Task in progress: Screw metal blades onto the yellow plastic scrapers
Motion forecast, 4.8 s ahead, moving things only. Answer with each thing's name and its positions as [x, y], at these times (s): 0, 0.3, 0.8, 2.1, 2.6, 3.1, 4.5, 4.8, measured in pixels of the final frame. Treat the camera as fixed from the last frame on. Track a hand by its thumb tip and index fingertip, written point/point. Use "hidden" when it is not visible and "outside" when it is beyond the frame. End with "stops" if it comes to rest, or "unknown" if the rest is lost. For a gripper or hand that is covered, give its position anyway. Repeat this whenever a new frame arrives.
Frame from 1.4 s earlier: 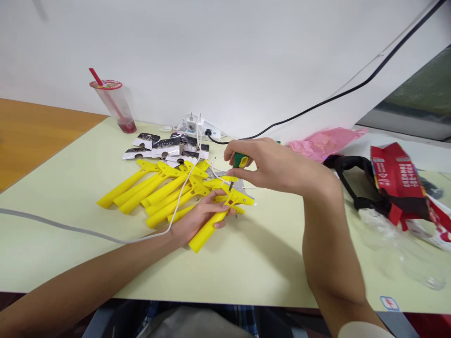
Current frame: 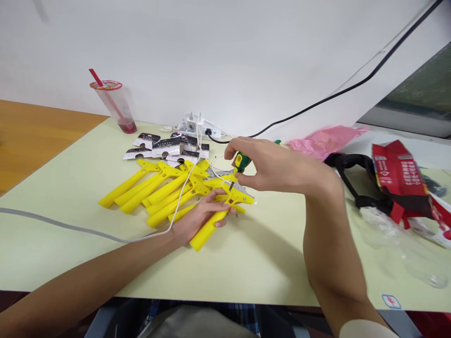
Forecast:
green and yellow screwdriver: [239, 167] [237, 166] [237, 165] [245, 166] [245, 162] [245, 160] [248, 152] [272, 153]
yellow plastic scraper: [218, 218] [218, 218] [218, 218] [218, 218] [219, 218] [219, 216] [211, 206] [214, 207]
left hand: [232, 206]/[228, 194] [232, 207]/[227, 194] [231, 206]/[226, 194] [233, 208]/[228, 195] [234, 207]/[227, 193] [235, 204]/[226, 192] [223, 193]/[220, 181] [226, 194]/[220, 182]
right hand: [236, 175]/[226, 164] [229, 174]/[230, 166] [231, 174]/[230, 164] [226, 173]/[248, 169] [216, 170]/[249, 165] [214, 159]/[250, 161] [231, 144]/[254, 156] [260, 132]/[284, 149]

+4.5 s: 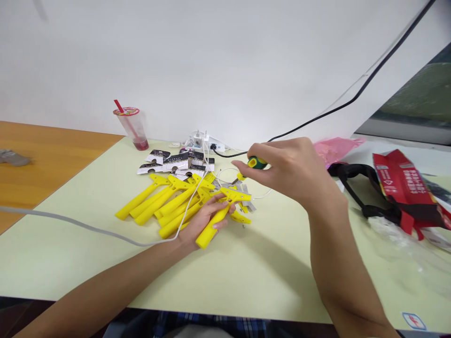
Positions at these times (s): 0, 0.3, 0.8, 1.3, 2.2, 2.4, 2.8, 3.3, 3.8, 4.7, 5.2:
green and yellow screwdriver: [252, 167] [272, 168] [266, 172] [261, 173] stops
right hand: [236, 161]/[257, 171] [261, 151]/[283, 164] [252, 158]/[273, 170] [248, 160]/[270, 171] [258, 178]/[265, 180] [252, 178]/[266, 179] [255, 181]/[252, 171] [251, 180]/[251, 170] [247, 180]/[251, 176] [253, 183]/[249, 172] [250, 179]/[252, 174]

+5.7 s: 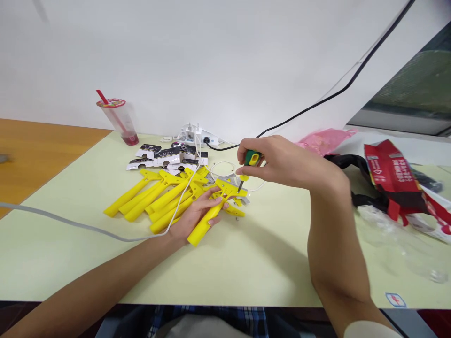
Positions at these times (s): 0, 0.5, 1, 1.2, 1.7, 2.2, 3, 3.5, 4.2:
right hand: [238, 170]/[243, 166] [241, 173]/[238, 164] [246, 178]/[243, 166] [245, 174]/[242, 167] [238, 169]/[250, 163] [237, 172]/[245, 167] [236, 174]/[249, 170] [248, 183]/[247, 171] [237, 173]/[250, 170]

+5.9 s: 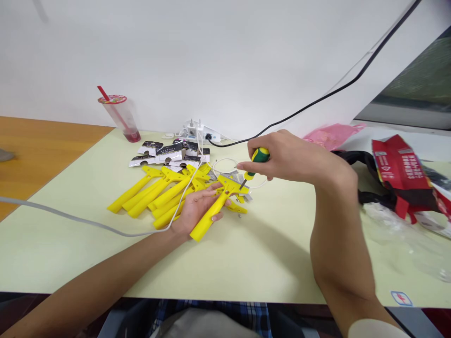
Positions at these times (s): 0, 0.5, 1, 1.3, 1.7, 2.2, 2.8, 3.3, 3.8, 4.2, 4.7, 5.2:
green and yellow screwdriver: [256, 161] [257, 166] [256, 161] [255, 163] [253, 161] [258, 161] [258, 172] [258, 167] [253, 161] [242, 156] [236, 155] [247, 145]
yellow plastic scraper: [215, 208] [215, 208] [214, 208] [215, 207] [213, 207] [215, 207] [215, 208] [215, 207] [206, 201] [199, 197] [196, 187] [188, 185]
left hand: [217, 192]/[225, 180] [216, 191]/[224, 180] [216, 190]/[223, 181] [215, 189]/[221, 181] [214, 188]/[220, 183] [214, 189]/[222, 182] [214, 189]/[220, 183] [215, 188]/[221, 181] [219, 188]/[211, 174] [214, 179]/[197, 170] [208, 174]/[192, 166] [198, 166]/[181, 162]
right hand: [238, 168]/[255, 166] [247, 178]/[257, 172] [242, 172]/[250, 165] [247, 174]/[251, 171] [247, 172]/[250, 167] [241, 170]/[256, 166] [250, 183]/[257, 174] [249, 176]/[263, 177] [240, 165]/[261, 170] [232, 156]/[251, 165] [229, 154]/[244, 164] [247, 146]/[249, 150]

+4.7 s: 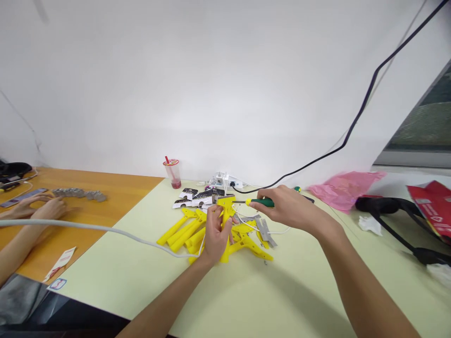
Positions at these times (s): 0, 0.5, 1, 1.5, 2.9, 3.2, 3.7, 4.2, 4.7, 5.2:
green and yellow screwdriver: [256, 202] [263, 196] [283, 167] [276, 217] [317, 223] [322, 224] [321, 223] [317, 223] [309, 219] [305, 219]
yellow plastic scraper: [226, 226] [220, 224] [222, 221] [235, 247] [267, 208] [273, 204] [276, 203] [274, 207] [280, 213] [255, 237]
black and white card sleeve: hidden hidden hidden hidden hidden [200, 188] [239, 203] [269, 210] [274, 216] [271, 216]
left hand: [236, 216]/[223, 210] [228, 209]/[215, 206] [231, 208]/[217, 201] [254, 233]/[243, 226] unknown
right hand: [251, 202]/[263, 209] [263, 196]/[266, 199] [276, 170]/[284, 179] [256, 219]/[268, 224] [291, 209]/[304, 217] [297, 208]/[309, 216] [296, 209]/[307, 215] [290, 210]/[302, 215] [283, 209]/[298, 218] [281, 209]/[290, 217]

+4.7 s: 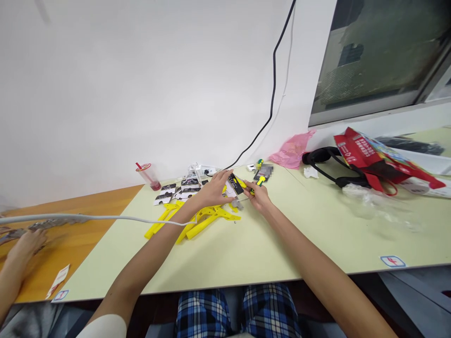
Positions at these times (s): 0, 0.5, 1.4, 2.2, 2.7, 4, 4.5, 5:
green and yellow screwdriver: [261, 181] [256, 182] [231, 194] [234, 193] [263, 181] hidden [303, 178] [301, 179]
yellow plastic scraper: [240, 183] [223, 206] [216, 205] [225, 214] [258, 204] hidden [292, 207] [292, 207]
black and white card sleeve: [233, 186] [232, 187] [207, 181] [213, 190] [243, 184] hidden [279, 190] [279, 190]
left hand: [235, 199]/[235, 171] [230, 189]/[224, 179] [206, 187]/[199, 188] [214, 196]/[209, 182] [188, 187]/[190, 187] [171, 196]/[174, 192] [173, 197]/[169, 192] [175, 198]/[170, 197]
right hand: [242, 179]/[254, 183] [238, 179]/[247, 184] [214, 204]/[229, 203] [216, 198]/[229, 201] [242, 186]/[258, 187] unknown

